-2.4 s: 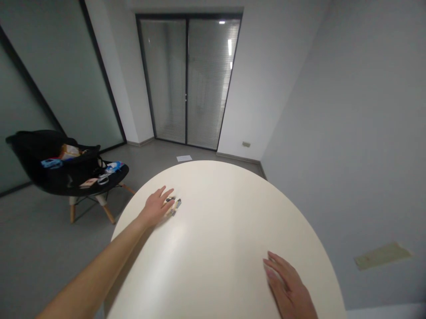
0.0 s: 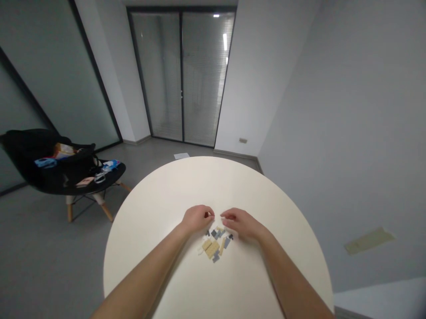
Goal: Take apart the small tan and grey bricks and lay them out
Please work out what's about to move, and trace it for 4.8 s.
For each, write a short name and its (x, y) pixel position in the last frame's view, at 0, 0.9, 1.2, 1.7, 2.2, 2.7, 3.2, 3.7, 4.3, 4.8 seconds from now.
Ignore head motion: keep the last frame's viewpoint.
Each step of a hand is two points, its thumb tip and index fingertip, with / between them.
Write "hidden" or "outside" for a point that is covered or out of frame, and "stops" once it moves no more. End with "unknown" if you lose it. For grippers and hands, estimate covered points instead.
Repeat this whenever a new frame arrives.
small white brick: hidden hidden (215, 216) (215, 209) (215, 207) (214, 208) (245, 199) stops
left hand: (212, 216)/(213, 217) (213, 223)/(212, 224) (212, 221)/(213, 223) (215, 213)/(211, 201) (216, 211)/(211, 203) (215, 207)/(211, 208) (211, 205)/(210, 207) (213, 207)/(211, 209) (223, 227)/(228, 226) (224, 225)/(224, 228)
right hand: (225, 222)/(221, 218) (218, 223)/(216, 221) (216, 221)/(218, 221) (216, 218)/(216, 212) (217, 217)/(215, 205) (216, 215)/(213, 214) (248, 200)/(248, 199) (251, 202)/(250, 203) (253, 199)/(251, 199) (229, 213)/(226, 214)

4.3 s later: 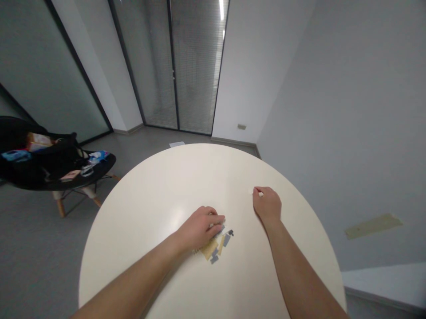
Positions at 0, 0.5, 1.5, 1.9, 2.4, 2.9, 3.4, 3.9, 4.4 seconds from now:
small white brick: hidden hidden (212, 201) (212, 202) (211, 208) (240, 192) (255, 193) (251, 192) (248, 194)
left hand: (222, 227)/(228, 224) (223, 224)/(224, 227) (212, 203)/(212, 198) (215, 205)/(213, 202) (213, 202)/(212, 207) (211, 202)/(211, 204) (212, 203)/(210, 206) stops
right hand: (256, 190)/(254, 190) (229, 208)/(226, 210) (217, 211)/(216, 204) (216, 212)/(213, 205) (215, 214)/(212, 212) (242, 193)/(241, 192) (258, 192)/(258, 193) (253, 192)/(252, 192) (250, 193)/(248, 195)

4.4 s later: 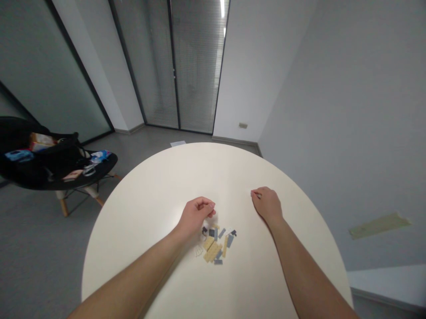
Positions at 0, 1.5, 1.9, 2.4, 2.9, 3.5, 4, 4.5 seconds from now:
small white brick: hidden hidden hidden hidden (210, 212) (213, 209) (218, 207) (258, 193)
left hand: (214, 204)/(214, 208) (207, 235)/(205, 231) (206, 230)/(209, 231) (205, 233)/(206, 231) (210, 214)/(209, 214) (214, 206)/(208, 204) stops
right hand: (253, 192)/(251, 194) (250, 190)/(249, 191) (242, 192)/(241, 192) (240, 194)/(238, 194) (234, 198)/(231, 198) (218, 214)/(214, 210) (223, 208)/(218, 206) (260, 192)/(260, 191)

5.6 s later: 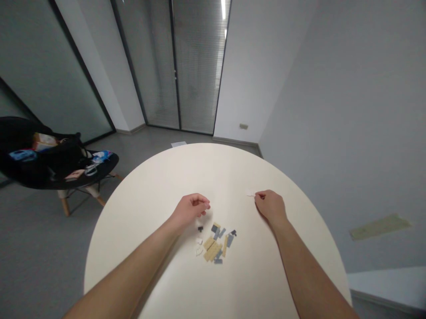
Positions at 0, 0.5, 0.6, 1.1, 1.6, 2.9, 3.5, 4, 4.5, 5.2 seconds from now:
small dark grey brick: (200, 229) (200, 229) (200, 229) (200, 225) hidden (232, 196) (262, 190) (265, 194) (262, 194) (261, 194)
left hand: (209, 206)/(208, 204) (204, 214)/(205, 217) (201, 219)/(202, 222) (198, 229)/(203, 233) (208, 212)/(211, 212) (217, 210)/(214, 209) (213, 211)/(212, 212) stops
right hand: (258, 195)/(256, 196) (257, 194)/(255, 195) (257, 193)/(255, 195) (238, 199)/(234, 199) (218, 214)/(215, 212) (234, 198)/(233, 197) (264, 188)/(263, 185) (266, 193)/(265, 193) (264, 192)/(266, 197) (264, 194)/(262, 194)

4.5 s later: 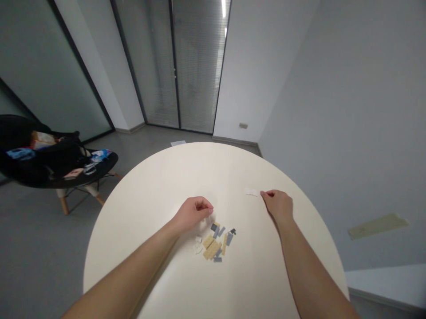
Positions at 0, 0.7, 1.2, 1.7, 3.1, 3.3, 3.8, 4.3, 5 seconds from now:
small dark grey brick: (233, 231) (233, 231) (233, 231) hidden (217, 207) (217, 206) (251, 186) (263, 192) (262, 191)
left hand: (213, 211)/(211, 212) (212, 212)/(211, 213) (227, 236)/(236, 226) unknown
right hand: (263, 191)/(266, 196) (264, 193)/(261, 193) (264, 192)/(260, 190) (248, 192)/(243, 189) (218, 211)/(217, 208) (219, 210)/(216, 205) (249, 190)/(247, 188) (264, 192)/(263, 192) (264, 192)/(259, 189)

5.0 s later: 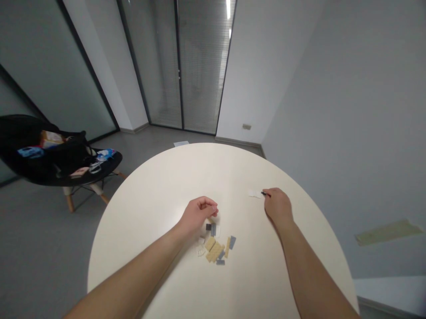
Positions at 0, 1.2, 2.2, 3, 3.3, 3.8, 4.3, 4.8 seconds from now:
flat tan brick plate: (210, 243) (210, 243) (210, 243) (210, 240) (212, 233) (219, 210) (234, 205) (252, 204)
left hand: (218, 207)/(216, 207) (208, 221)/(213, 224) (207, 224)/(209, 227) (206, 251)/(214, 241) (210, 240)/(211, 234) (218, 223)/(216, 213) (214, 216)/(214, 216) (215, 231)/(214, 221)
right hand: (268, 194)/(263, 192) (256, 195)/(249, 192) (217, 236)/(209, 228) (219, 223)/(216, 225) (220, 221)/(215, 221) (218, 223)/(212, 218) (235, 206)/(235, 204) (252, 204)/(252, 203)

